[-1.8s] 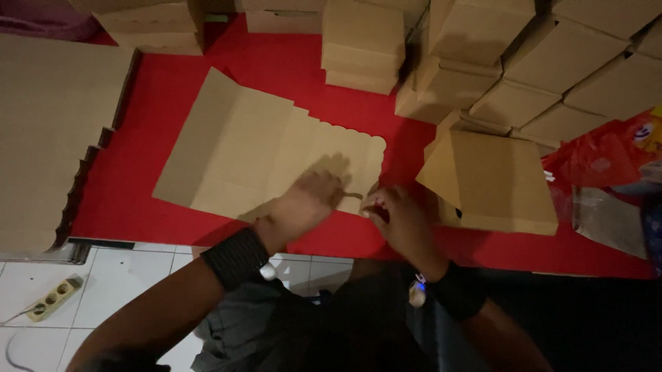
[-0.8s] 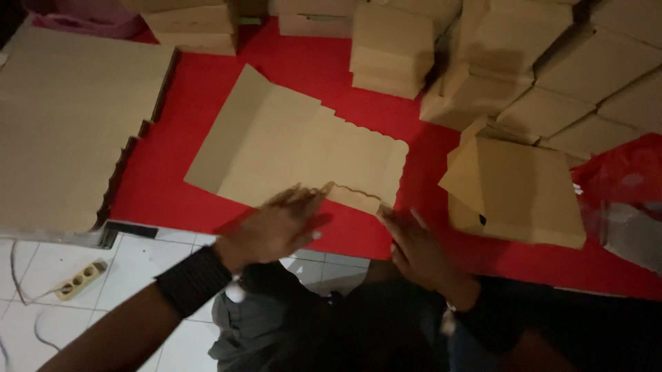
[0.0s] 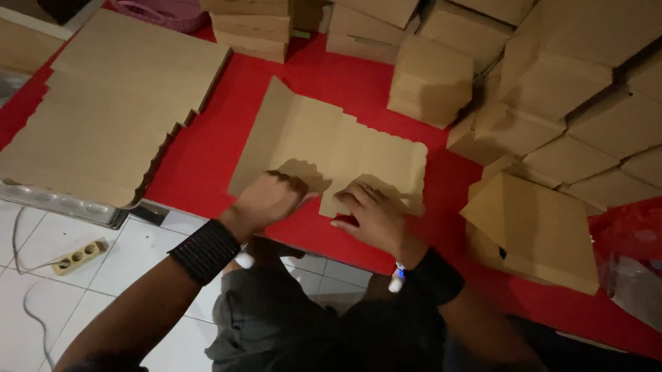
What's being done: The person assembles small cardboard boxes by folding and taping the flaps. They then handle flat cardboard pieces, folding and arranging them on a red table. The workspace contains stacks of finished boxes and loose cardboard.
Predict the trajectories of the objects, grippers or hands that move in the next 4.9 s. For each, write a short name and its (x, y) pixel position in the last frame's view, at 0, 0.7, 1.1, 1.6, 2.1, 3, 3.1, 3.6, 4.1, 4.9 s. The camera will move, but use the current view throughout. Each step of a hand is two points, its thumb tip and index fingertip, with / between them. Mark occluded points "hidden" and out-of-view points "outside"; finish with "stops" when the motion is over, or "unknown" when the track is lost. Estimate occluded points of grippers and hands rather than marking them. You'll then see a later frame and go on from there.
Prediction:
flat cardboard box blank with scalloped edge: (329, 157) (341, 172) (337, 188) (329, 185) (329, 187) (333, 182) stops
left hand: (309, 196)/(292, 203) (331, 222)/(321, 216) (331, 240)/(325, 218) (330, 224)/(322, 221) (330, 220)/(316, 215) (283, 235)/(287, 212) (284, 234)/(280, 223) (286, 211)/(273, 189) (300, 223)/(274, 186) (257, 263)/(256, 202)
right hand: (335, 223)/(339, 197) (343, 240)/(347, 214) (343, 228)/(346, 227) (344, 219)/(344, 202) (349, 223)/(354, 199) (327, 254)/(322, 220) (330, 243)/(324, 221) (322, 216)/(328, 185) (313, 218)/(324, 183) (333, 221)/(335, 181)

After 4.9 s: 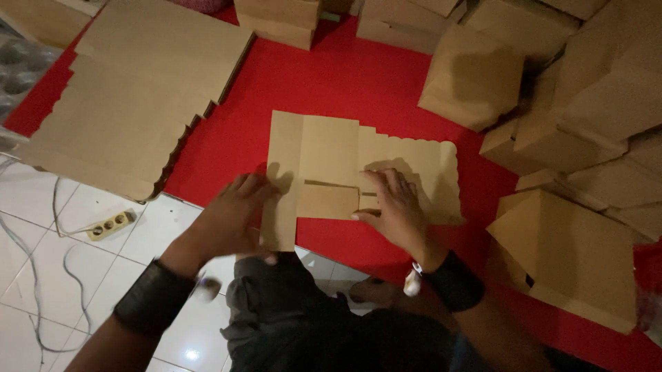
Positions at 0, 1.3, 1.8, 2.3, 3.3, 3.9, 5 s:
flat cardboard box blank with scalloped edge: (360, 172) (357, 175) (359, 171) (375, 181) (345, 149) (327, 167) (338, 172)
left hand: (277, 258)/(278, 193) (287, 221)/(274, 200) (279, 223)/(271, 205) (298, 168)/(290, 136) (346, 246)/(340, 233) (365, 209)/(354, 203) (394, 267)/(399, 216)
right hand: (358, 217)/(363, 175) (299, 223)/(316, 210) (310, 225)/(317, 212) (318, 249)/(332, 229) (375, 244)/(369, 226) (410, 220)/(418, 208) (413, 245)/(410, 224)

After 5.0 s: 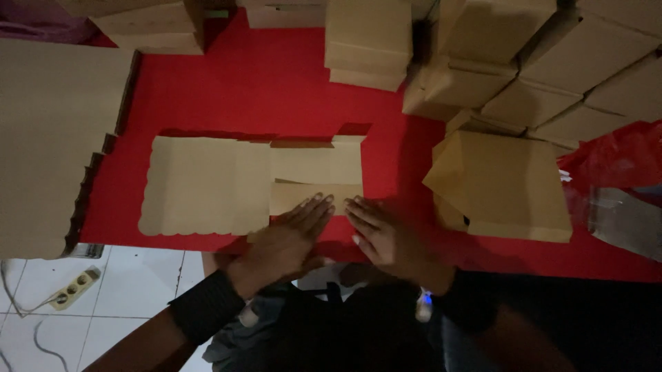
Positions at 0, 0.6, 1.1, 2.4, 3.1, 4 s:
flat cardboard box blank with scalloped edge: (257, 186) (258, 184) (267, 188) (284, 181) (288, 189) (296, 175)
left hand: (337, 264)/(332, 212) (263, 257)/(255, 195) (263, 238)/(253, 198) (278, 217)/(271, 208) (270, 227)/(261, 207) (245, 225)/(247, 220)
right hand: (352, 237)/(345, 216) (358, 228)/(356, 211) (285, 242)/(283, 220) (292, 215)/(294, 195) (303, 223)/(304, 189) (269, 237)/(268, 212)

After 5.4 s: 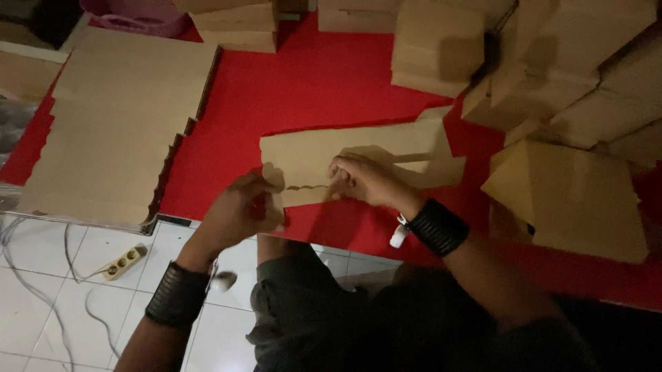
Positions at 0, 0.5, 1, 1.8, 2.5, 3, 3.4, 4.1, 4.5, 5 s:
flat cardboard box blank with scalloped edge: (357, 157) (362, 160) (356, 154) (360, 157) (360, 159) (348, 156) (353, 151) (363, 144) (333, 122) (304, 100)
left hand: (278, 221)/(279, 193) (280, 233)/(277, 203) (288, 219)/(280, 202) (287, 209)/(276, 208) (282, 211)/(266, 196) (263, 209)/(255, 199) (279, 205)/(259, 188) (283, 191)/(280, 171) (229, 118)/(229, 114) (319, 162)/(327, 137)
right hand: (333, 198)/(331, 177) (331, 198)/(329, 176) (319, 201)/(317, 187) (295, 207)/(306, 200) (290, 213)/(301, 196) (286, 217)/(291, 199) (293, 210)/(294, 193) (337, 200)/(330, 172) (394, 175)/(390, 157) (345, 171)/(338, 148)

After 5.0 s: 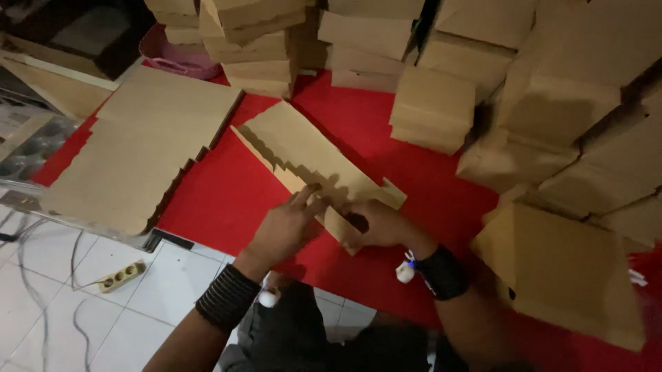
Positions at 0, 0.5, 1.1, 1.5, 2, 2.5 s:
flat cardboard box blank with scalloped edge: (310, 168) (295, 170) (297, 178) (296, 173) (301, 174) (310, 166)
left hand: (318, 227)/(328, 204) (325, 210)/(326, 207) (334, 210)/(340, 204) (341, 209)/(340, 198) (330, 210)/(335, 202) (343, 190)/(343, 183)
right hand: (340, 240)/(338, 216) (367, 195)/(373, 193) (363, 196)/(366, 199) (352, 206)/(361, 204) (362, 198)/(367, 193) (390, 195)/(392, 186)

